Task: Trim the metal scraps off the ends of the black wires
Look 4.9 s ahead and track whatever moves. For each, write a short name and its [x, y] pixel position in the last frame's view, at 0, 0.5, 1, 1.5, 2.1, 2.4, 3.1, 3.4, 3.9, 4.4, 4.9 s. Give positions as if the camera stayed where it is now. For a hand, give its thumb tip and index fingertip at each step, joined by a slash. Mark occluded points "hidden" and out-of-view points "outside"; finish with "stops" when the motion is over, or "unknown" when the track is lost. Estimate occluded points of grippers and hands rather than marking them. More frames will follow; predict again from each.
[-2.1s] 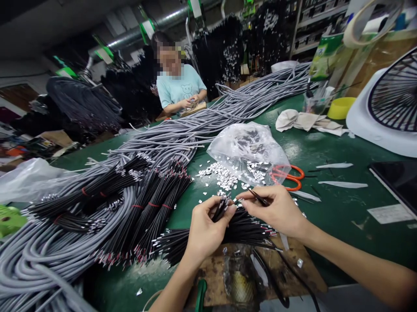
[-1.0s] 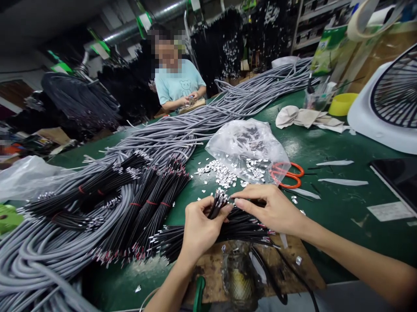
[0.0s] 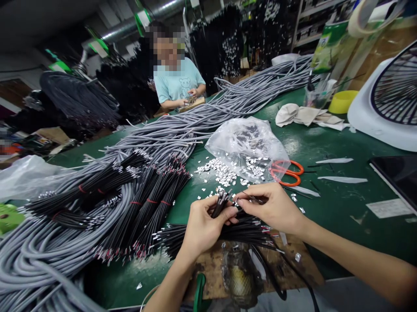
small dark thread snips: [257, 199] [255, 186] [256, 198] [256, 198] [258, 196] [266, 176] [253, 198] [254, 199] [257, 197] [262, 183] [258, 186]
left hand: [239, 208]/[235, 211] [231, 196]/[230, 206] [231, 199]/[225, 201] [232, 199]/[230, 206] [236, 205]/[230, 209] [238, 203]/[239, 218] [233, 201]/[225, 215] [234, 202]/[227, 212] [240, 207]/[234, 214] [240, 205]/[241, 217] [234, 199]/[231, 204]
right hand: [240, 201]/[235, 206] [245, 185]/[240, 174] [240, 196]/[232, 195] [241, 194]/[235, 197] [242, 201]/[235, 201] [256, 176]/[252, 181] [238, 196]/[231, 195] [239, 198]/[232, 199] [240, 199]/[236, 202] [250, 183]/[252, 191] [243, 186]/[237, 180]

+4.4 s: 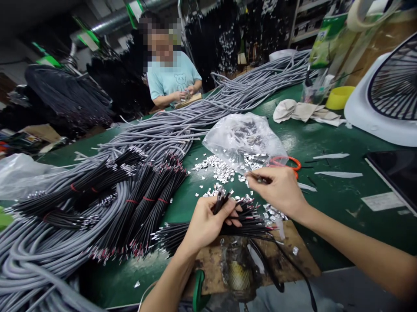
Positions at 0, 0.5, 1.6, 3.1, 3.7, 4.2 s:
small dark thread snips: [261, 179] [257, 182] [253, 197] [254, 183] [256, 193] [259, 190]
left hand: [239, 201]/[240, 213] [233, 195]/[230, 200] [233, 200]/[227, 202] [231, 191]/[230, 196] [230, 193]/[228, 201] [237, 197]/[233, 204]
right hand: [249, 179]/[251, 187] [242, 182]/[236, 176] [239, 196]/[230, 196] [243, 183]/[237, 171] [240, 192]/[232, 191] [243, 192]/[238, 194]

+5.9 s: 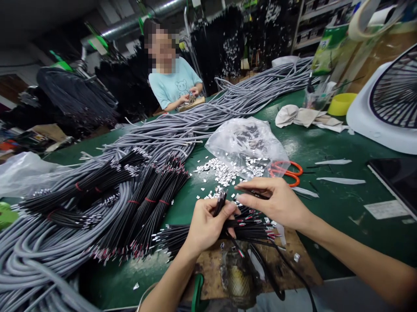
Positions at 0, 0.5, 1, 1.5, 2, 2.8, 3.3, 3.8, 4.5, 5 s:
small bunch of black wires: [218, 207] [219, 207] [222, 209] [221, 208] [216, 199] [218, 202] [221, 208] [220, 209] [218, 201] [217, 202]
small dark thread snips: [256, 192] [259, 197] [257, 196] [257, 194] [253, 185] [256, 197] [258, 197] [260, 185] [255, 190] [255, 198]
left hand: [237, 202]/[236, 217] [239, 205]/[235, 211] [241, 207]/[224, 215] [241, 207]/[229, 215] [232, 193]/[230, 202] [235, 201]/[228, 206] [241, 207]/[231, 213] [242, 207]/[244, 219] [231, 196]/[230, 204] [234, 200]/[229, 203]
right hand: [241, 196]/[236, 193] [241, 201]/[234, 202] [242, 202]/[235, 203] [242, 201]/[236, 204] [242, 185]/[237, 176] [241, 195]/[233, 194] [240, 197]/[236, 199] [246, 186]/[245, 192] [241, 191]/[234, 184] [239, 196]/[231, 198]

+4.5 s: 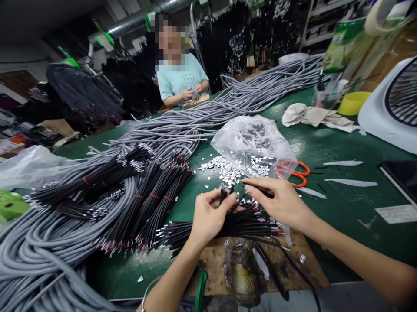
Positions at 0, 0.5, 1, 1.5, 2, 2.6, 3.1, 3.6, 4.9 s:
small dark thread snips: [261, 189] [261, 197] [260, 198] [262, 196] [261, 193] [264, 191] [260, 190] [261, 194] [266, 183]
left hand: [237, 194]/[235, 202] [240, 198]/[235, 201] [239, 198]/[233, 205] [245, 204]/[238, 205] [244, 203]/[236, 205] [246, 203]/[241, 212] [235, 192]/[233, 196] [238, 194]/[234, 196] [243, 199]/[242, 210]
right hand: [247, 189]/[240, 183] [245, 195]/[237, 197] [247, 196]/[238, 195] [244, 199]/[241, 202] [243, 199]/[238, 197] [253, 188]/[250, 194] [246, 189]/[238, 184] [248, 192]/[239, 190] [249, 184]/[247, 182]

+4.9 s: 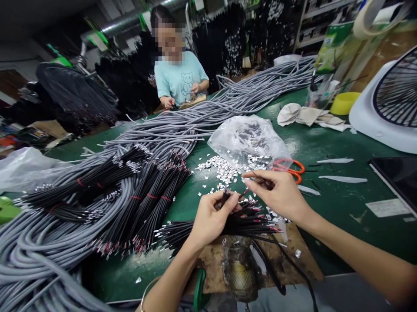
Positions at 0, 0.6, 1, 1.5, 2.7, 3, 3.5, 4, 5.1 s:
small bunch of black wires: [222, 202] [222, 199] [222, 200] [225, 201] [223, 203] [223, 203] [222, 194] [219, 193] [224, 197]
small dark thread snips: [261, 181] [256, 195] [255, 196] [257, 192] [258, 193] [258, 187] [254, 180] [253, 187] [258, 191]
left hand: [239, 197]/[239, 207] [238, 198]/[232, 201] [238, 197]/[221, 209] [239, 201]/[235, 210] [240, 202]/[221, 212] [241, 203]/[230, 214] [235, 198]/[236, 202] stops
right hand: [246, 182]/[244, 180] [241, 194]/[232, 191] [241, 194]/[232, 193] [238, 195]/[236, 193] [241, 198]/[235, 197] [241, 197]/[236, 199] [245, 179]/[242, 174] [240, 190]/[234, 184] [240, 193]/[237, 193]

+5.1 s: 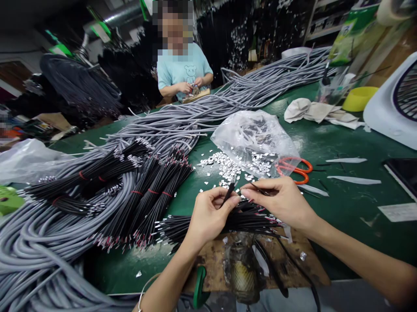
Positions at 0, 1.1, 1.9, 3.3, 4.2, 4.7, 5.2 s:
small dark thread snips: [263, 191] [260, 188] [266, 185] [268, 176] [259, 193] [263, 188] [267, 186]
left hand: [241, 196]/[239, 200] [240, 192]/[241, 203] [239, 189]/[238, 204] [246, 198]/[245, 209] [241, 195]/[229, 206] [246, 198]/[240, 209] [248, 201]/[241, 199]
right hand: [244, 192]/[241, 191] [245, 187]/[236, 181] [249, 185]/[241, 183] [255, 180]/[253, 187] [245, 191]/[236, 189] [246, 190]/[242, 187] [249, 194]/[243, 195]

